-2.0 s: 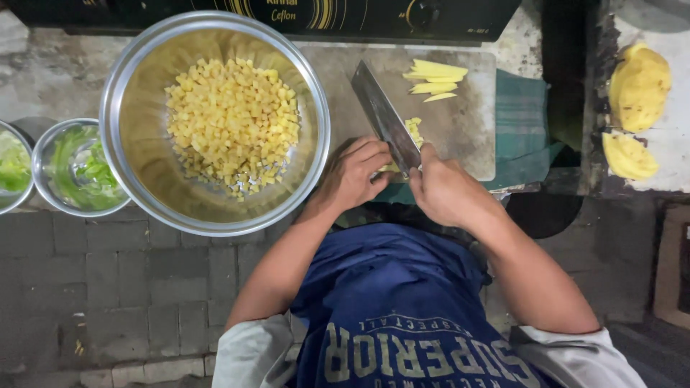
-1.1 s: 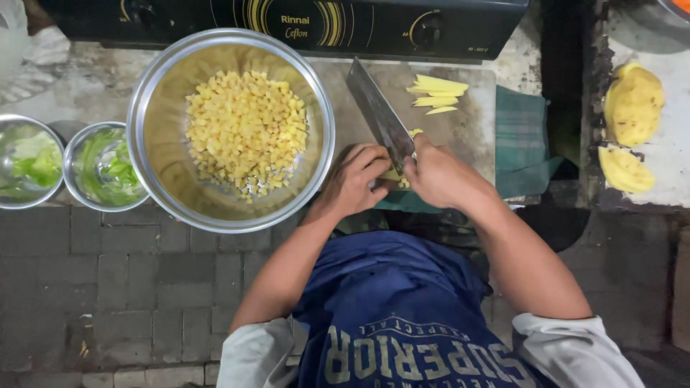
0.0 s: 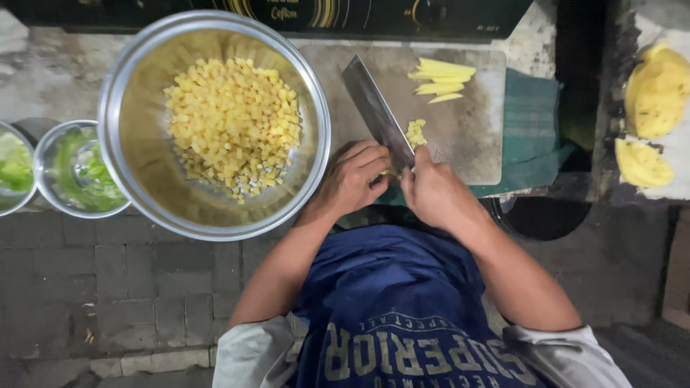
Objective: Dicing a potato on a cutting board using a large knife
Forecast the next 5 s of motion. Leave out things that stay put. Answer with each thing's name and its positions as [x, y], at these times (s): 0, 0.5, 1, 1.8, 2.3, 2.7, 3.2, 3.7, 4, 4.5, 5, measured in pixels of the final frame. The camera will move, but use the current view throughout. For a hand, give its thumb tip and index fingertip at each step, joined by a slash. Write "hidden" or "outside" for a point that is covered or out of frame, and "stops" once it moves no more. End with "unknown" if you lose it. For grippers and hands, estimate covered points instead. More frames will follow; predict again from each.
large steel cleaver with black handle: [381, 117] [380, 125] [377, 125] [374, 120] [377, 130] [375, 129] [369, 121] [369, 126] [368, 125] [363, 117] [363, 123]
bunch of diced potato pieces: [413, 138] [396, 173] [411, 143] [393, 171] [412, 144] stops
left hand: [390, 171]/[392, 166] [389, 179]/[387, 171] [388, 173]/[388, 168] [386, 182]/[384, 176] [383, 175]/[383, 167] [384, 174]/[383, 165] [383, 172]/[381, 163] [377, 175]/[379, 170] stops
right hand: [409, 173]/[417, 169] [407, 173]/[416, 165] [404, 181]/[416, 179] [407, 162]/[415, 158] [412, 180]/[420, 176] [405, 183]/[415, 178] [402, 171]/[411, 163] [403, 174]/[413, 168] [398, 180]/[410, 174] [397, 163]/[404, 156] [393, 178]/[403, 167]

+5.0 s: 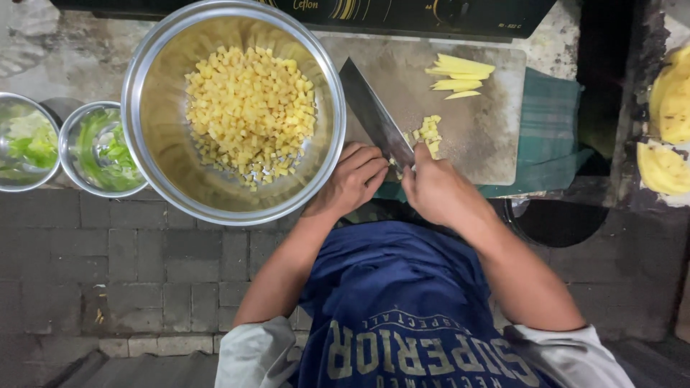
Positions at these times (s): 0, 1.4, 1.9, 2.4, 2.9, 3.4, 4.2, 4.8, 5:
large steel cleaver with black handle: [378, 116] [459, 101] [451, 106] [427, 95] [420, 72] [278, 164] [303, 88] [271, 113] [256, 125]
bunch of diced potato pieces: [427, 136] [431, 138] [429, 132] [427, 126] [405, 102] [285, 135] [332, 95] [289, 123] hidden
left hand: [388, 165]/[388, 165] [453, 160]/[401, 101] [472, 135]/[428, 97] [452, 121]/[418, 91] [429, 87]/[399, 50] [137, 69]/[149, 37] [209, 96]/[219, 93] [348, 192]/[333, 122] [369, 194]/[352, 123]
right hand: [406, 173]/[416, 163] [493, 138]/[493, 144] [470, 150]/[468, 177] [441, 156]/[429, 162] [423, 174]/[417, 162] [357, 231]/[360, 232] [381, 158]/[385, 123] [355, 167]/[371, 148] [353, 177]/[365, 158]

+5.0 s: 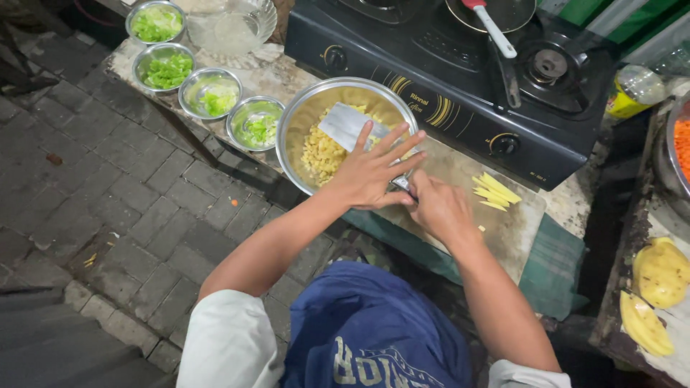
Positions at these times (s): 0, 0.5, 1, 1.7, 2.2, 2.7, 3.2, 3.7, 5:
large steel cleaver with black handle: [364, 138] [437, 179] [519, 270] [459, 250] [404, 194] [529, 247] [532, 259] [524, 260] [540, 248]
left hand: [415, 205]/[427, 155] [372, 156]/[353, 114] [458, 249]/[453, 208] [493, 224]/[471, 188] [398, 110]/[385, 76] [414, 202]/[413, 201] [437, 242]/[437, 238] [435, 246]/[436, 245] [499, 213]/[508, 199]
right hand: [404, 202]/[418, 192] [460, 239]/[479, 241] [536, 325]/[536, 302] [457, 293]/[457, 271] [411, 263]/[411, 232] [522, 311]/[526, 289] [520, 318]/[529, 297] [512, 318]/[521, 296] [527, 301]/[536, 278]

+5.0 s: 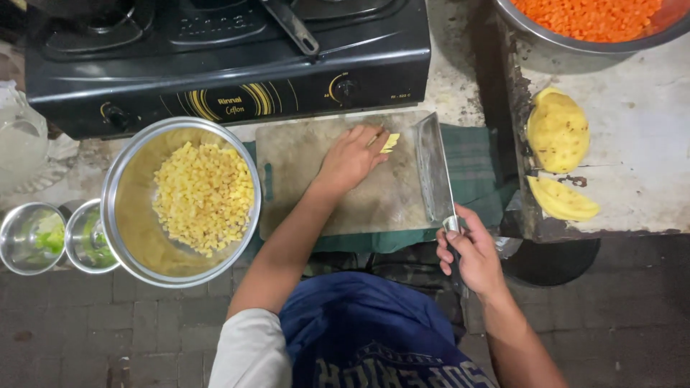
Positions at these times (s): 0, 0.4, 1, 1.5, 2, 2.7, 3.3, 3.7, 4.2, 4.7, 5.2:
large steel cleaver with black handle: [436, 175] [413, 189] [399, 204] [398, 204] [386, 197] [352, 161] [359, 166] [353, 155] [353, 165] [353, 161] [348, 169]
bundle of yellow potato strips: [386, 141] [371, 182] [366, 186] [366, 188] [360, 196] [361, 191] [357, 190] [357, 192] [357, 193] [354, 192] [351, 197]
left hand: [386, 157]/[387, 135] [378, 200]/[373, 172] [371, 196]/[368, 189] [372, 199]/[367, 189] [367, 207]/[359, 197] [363, 204]/[362, 197] [360, 199]/[360, 194] [358, 203]/[360, 197] [360, 203]/[359, 199] [357, 201]/[357, 197] [353, 202]/[352, 200]
right hand: [450, 235]/[448, 207] [436, 252]/[429, 220] [423, 268]/[413, 237] [428, 266]/[416, 236] [422, 255]/[410, 229] [383, 207]/[393, 201] [391, 213]/[398, 208] [381, 204]/[391, 198] [382, 213]/[394, 211] [381, 211]/[391, 205] [375, 218]/[387, 214]

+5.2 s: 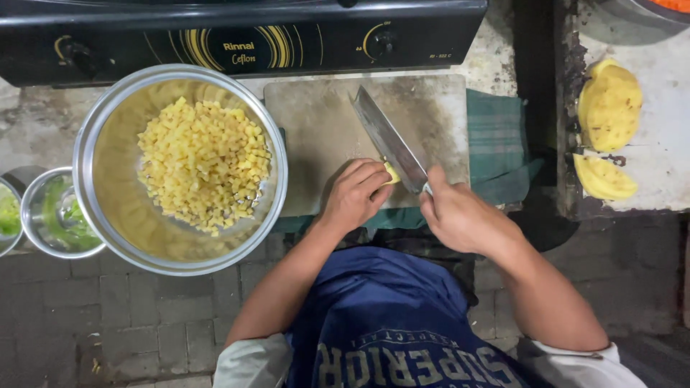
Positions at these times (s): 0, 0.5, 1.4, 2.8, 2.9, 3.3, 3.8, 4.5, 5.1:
large steel cleaver with black handle: [390, 142] [384, 138] [387, 143] [376, 136] [374, 131] [379, 143] [378, 142] [372, 138] [376, 145]
bundle of yellow potato strips: [389, 174] [390, 172] [386, 172] [381, 175] [381, 177] [380, 181] stops
left hand: [392, 180]/[391, 178] [393, 181]/[391, 177] [389, 179]/[388, 182] [385, 184]/[384, 188] [385, 188]/[383, 190] [383, 194]/[384, 193] [385, 190]/[383, 190] [377, 194]/[374, 193] [380, 192]/[376, 193]
right hand: [423, 199]/[431, 194] [416, 197]/[422, 190] [418, 204]/[426, 198] [405, 196]/[413, 188] [402, 190]/[410, 182] [411, 203]/[420, 193] [408, 205]/[417, 200] [405, 194]/[414, 183] [402, 208]/[413, 197]

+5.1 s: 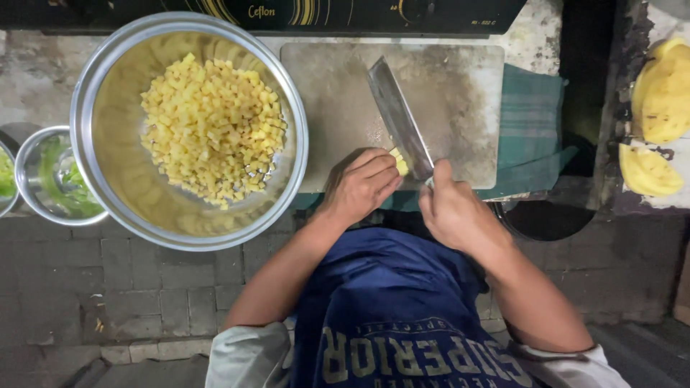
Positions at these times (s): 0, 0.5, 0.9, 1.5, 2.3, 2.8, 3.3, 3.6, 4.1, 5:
large steel cleaver with black handle: [401, 123] [394, 112] [399, 123] [385, 101] [394, 119] [389, 112] [392, 121] [385, 105] [392, 129] [383, 121]
left hand: [403, 175]/[398, 175] [398, 175]/[399, 172] [400, 172]/[400, 170] [400, 178]/[396, 173] [399, 169]/[396, 171] [394, 177]/[393, 173] [396, 172]/[394, 173] [396, 174]/[396, 174] [397, 179]/[393, 179] [385, 180]/[385, 176]
right hand: [424, 193]/[435, 182] [426, 178]/[434, 165] [429, 197]/[438, 181] [414, 172]/[424, 158] [420, 188]/[429, 177] [421, 176]/[431, 164] [421, 193]/[429, 179] [410, 174]/[420, 163] [421, 202]/[431, 186] [417, 186]/[426, 175]

